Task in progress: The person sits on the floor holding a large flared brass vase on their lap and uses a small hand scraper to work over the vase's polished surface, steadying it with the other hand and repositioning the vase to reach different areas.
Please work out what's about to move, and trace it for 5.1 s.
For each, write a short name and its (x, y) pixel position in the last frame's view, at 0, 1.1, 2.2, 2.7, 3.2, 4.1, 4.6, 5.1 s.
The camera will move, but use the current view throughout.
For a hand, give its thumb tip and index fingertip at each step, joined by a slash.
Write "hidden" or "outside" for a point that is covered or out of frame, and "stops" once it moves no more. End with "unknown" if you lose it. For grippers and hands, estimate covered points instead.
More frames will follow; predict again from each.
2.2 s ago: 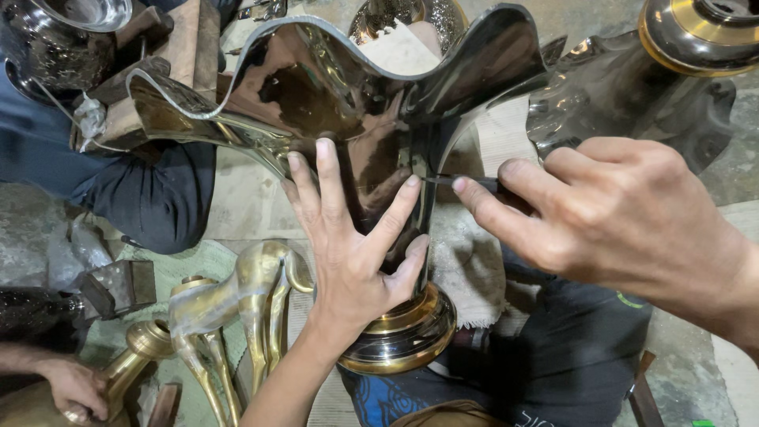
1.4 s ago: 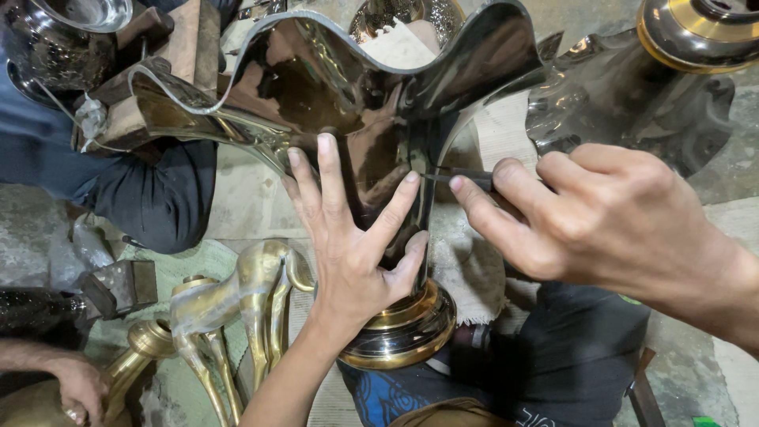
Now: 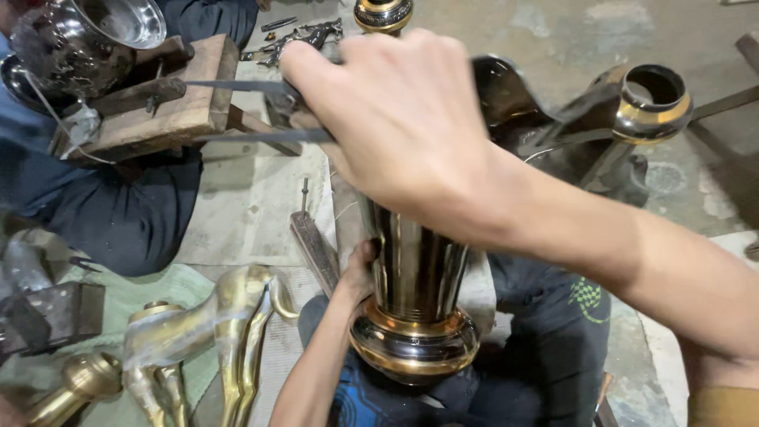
large flared dark brass vase: (417, 231) (394, 185) (407, 178) (405, 170) (403, 170) (390, 170) (395, 169) (397, 169)
two-pronged metal scraper (dividers): (273, 113) (475, 142) (453, 211) (440, 208) (433, 207) (435, 204) (418, 197) (415, 198)
left hand: (372, 234)/(409, 202) (352, 232)/(396, 210) (426, 230)/(429, 193) (438, 235)/(436, 194) (436, 232)/(436, 191) (432, 232)/(425, 191) (429, 234)/(422, 196) (431, 238)/(426, 197)
right hand: (307, 116)/(326, 81) (460, 143)/(469, 117) (476, 241)/(461, 202) (472, 253)/(448, 202) (469, 246)/(443, 202) (456, 231)/(442, 194) (481, 249)/(424, 195) (472, 240)/(420, 193)

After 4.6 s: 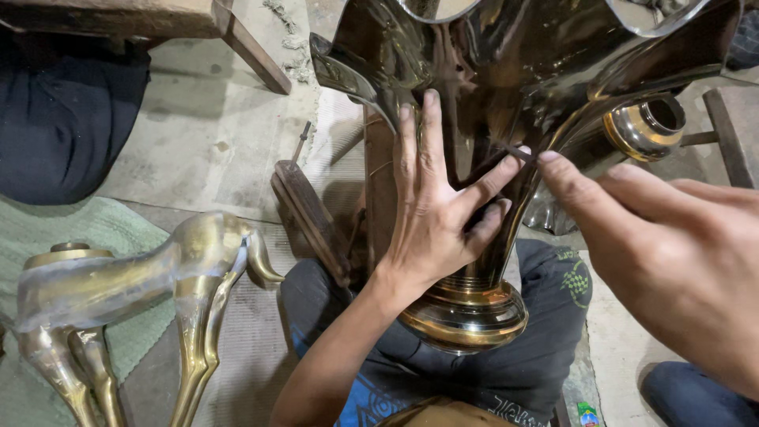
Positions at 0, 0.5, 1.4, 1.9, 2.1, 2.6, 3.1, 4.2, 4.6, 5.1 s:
large flared dark brass vase: (484, 125) (487, 126) (486, 126) (483, 128) (495, 123) stops
left hand: (497, 201)/(518, 159) (501, 205)/(521, 161) (504, 200)/(524, 157) (513, 199)/(519, 162) (514, 201)/(532, 165) (504, 204)/(533, 157) (504, 204)/(534, 158) (520, 205)/(544, 157) (504, 213)/(532, 162) (507, 209)/(537, 155)
right hand: (598, 222)/(547, 157) (596, 211)/(553, 154) (601, 228)/(554, 159) (585, 223)/(535, 154) (592, 190)/(535, 134) (586, 201)/(560, 158) (589, 205)/(560, 160) (594, 189)/(542, 143) (584, 200)/(557, 158) (596, 210)/(558, 159)

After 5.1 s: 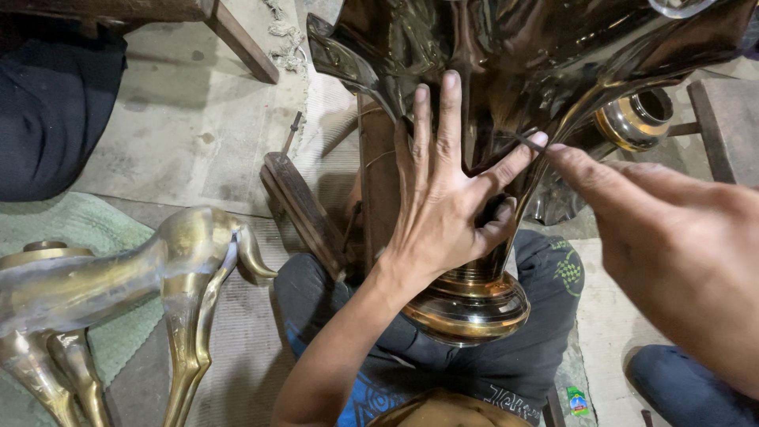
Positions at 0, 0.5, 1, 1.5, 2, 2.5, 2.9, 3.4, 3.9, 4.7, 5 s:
large flared dark brass vase: (498, 113) (486, 116) (484, 113) (484, 112) (485, 110) (481, 121) (476, 123) (472, 126) (468, 130) (437, 137) (432, 137)
two-pronged metal scraper (dividers): (541, 148) (548, 166) (544, 163) (541, 171) (572, 167) (560, 152) (554, 156) (545, 160) (534, 162) (566, 193) (550, 186)
left hand: (503, 199)/(536, 144) (519, 202)/(432, 139) (520, 203)/(438, 132) (514, 200)/(435, 132) (525, 209)/(492, 129) (500, 214)/(508, 143) (494, 214)/(505, 142) (492, 214)/(499, 144) (486, 215)/(484, 143) (440, 218)/(485, 174) (438, 217)/(480, 171)
right hand: (596, 198)/(559, 147) (597, 235)/(546, 152) (574, 231)/(540, 152) (568, 235)/(534, 165) (577, 217)/(565, 173) (603, 200)/(547, 149) (597, 189)/(561, 161) (590, 194)/(550, 164) (578, 202)/(552, 160) (569, 203)/(586, 176) (558, 202)/(568, 174)

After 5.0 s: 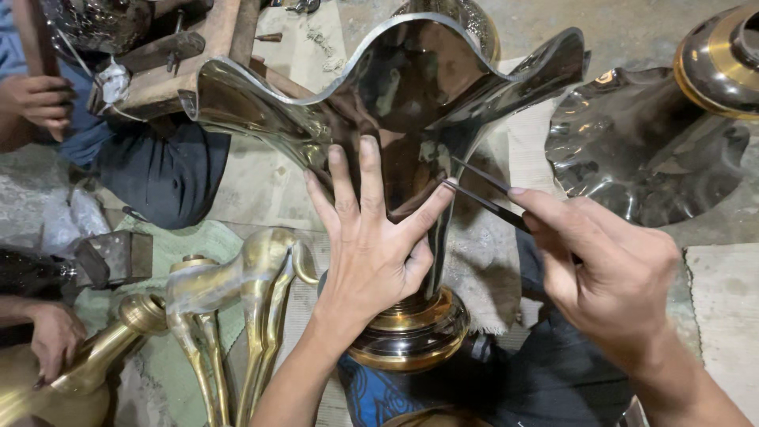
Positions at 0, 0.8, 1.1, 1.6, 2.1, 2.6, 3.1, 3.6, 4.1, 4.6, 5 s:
large flared dark brass vase: (397, 160) (393, 159) (391, 161) (396, 148) (401, 148) (406, 145) stops
two-pronged metal scraper (dividers): (512, 204) (489, 202) (476, 198) (490, 223) (473, 223) (485, 195) (487, 196) (486, 195) (479, 220) (469, 223) (473, 222)
left hand: (421, 236)/(450, 189) (417, 233)/(445, 185) (415, 234)/(440, 186) (429, 230)/(449, 182) (440, 229)/(464, 176) (439, 236)/(466, 188) (431, 230)/(454, 183) (431, 229)/(454, 185) (439, 231)/(458, 184) (437, 235)/(465, 190) (445, 234)/(458, 206)
right hand: (535, 221)/(525, 191) (501, 231)/(505, 197) (501, 236)/(496, 201) (521, 252)/(480, 210) (492, 245)/(463, 209) (515, 233)/(497, 183) (509, 227)/(503, 190) (508, 227)/(502, 190) (499, 251)/(465, 210) (484, 251)/(455, 200) (484, 255)/(456, 208)

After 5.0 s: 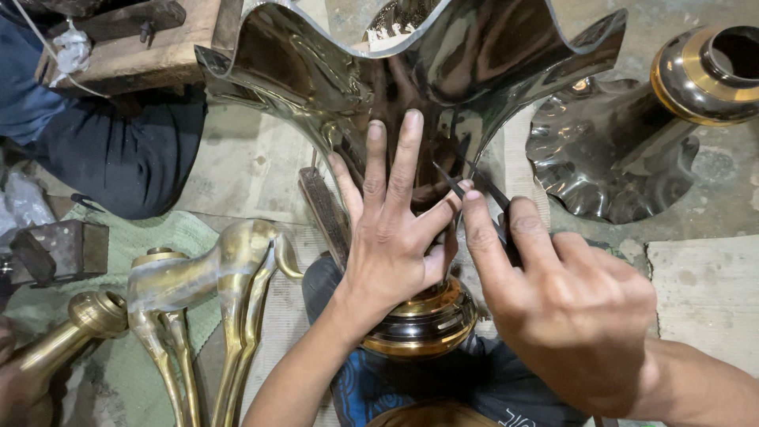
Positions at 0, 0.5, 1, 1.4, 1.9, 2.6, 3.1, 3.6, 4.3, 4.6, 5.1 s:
large flared dark brass vase: (415, 136) (410, 145) (406, 151) (403, 154) (404, 150) (406, 146) (409, 152) (410, 160) (411, 162) (412, 157) (386, 172)
two-pronged metal scraper (dividers): (493, 210) (520, 199) (521, 183) (517, 184) (511, 176) (505, 177) (542, 209) (567, 232) (539, 259) (537, 255) (636, 101)
left hand: (449, 226)/(464, 198) (443, 221)/(409, 154) (437, 226)/(444, 166) (431, 232)/(435, 172) (428, 236)/(431, 176) (430, 232)/(432, 173) (424, 235)/(367, 163) (419, 236)/(358, 163) (425, 227)/(372, 153) (425, 228)/(369, 154) (362, 225)/(289, 160)
right hand: (502, 242)/(477, 196) (506, 230)/(505, 195) (555, 203)/(503, 173) (546, 196)/(504, 172) (538, 197)/(514, 168) (533, 188)/(523, 171) (525, 215)/(522, 187) (546, 260)/(547, 207) (525, 252)/(536, 240) (528, 251)/(534, 238) (569, 109)/(614, 88)

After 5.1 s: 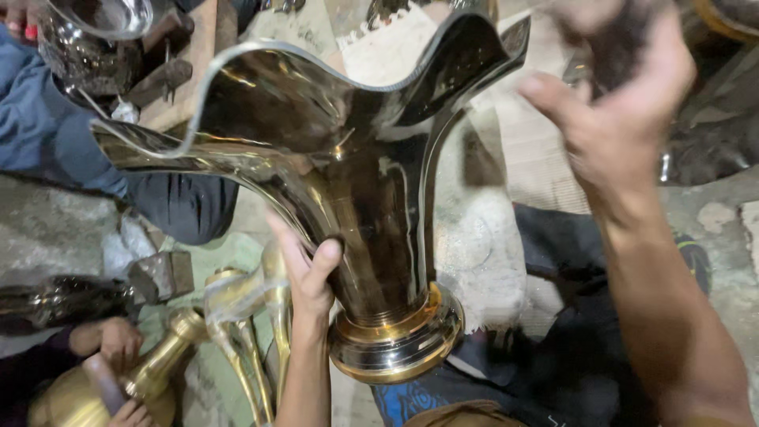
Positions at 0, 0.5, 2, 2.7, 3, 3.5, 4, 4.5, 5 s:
large flared dark brass vase: (362, 184) (359, 200) (379, 210) (363, 203) (390, 179) (390, 174) (391, 173) (405, 161) (404, 148)
two-pronged metal scraper (dividers): (617, 53) (418, 49) (195, 168) (205, 167) (326, 76) (314, 99) (337, 147) (581, 201) (542, 205)
left hand: (331, 248)/(272, 189) (302, 223)/(346, 181) (315, 178)/(380, 132) (319, 181)/(390, 147) (356, 164)/(407, 138) (356, 170)/(421, 142) (353, 175)/(415, 149) (379, 208)/(325, 166) (451, 206)/(443, 163)
right hand: (533, 82)/(585, 43) (365, 74)/(365, 12) (229, 134)/(193, 126) (218, 126)/(182, 120) (364, 48)/(306, 49) (362, 61)/(300, 64) (377, 93)/(313, 90) (561, 209)/(548, 139) (524, 231)/(543, 164)

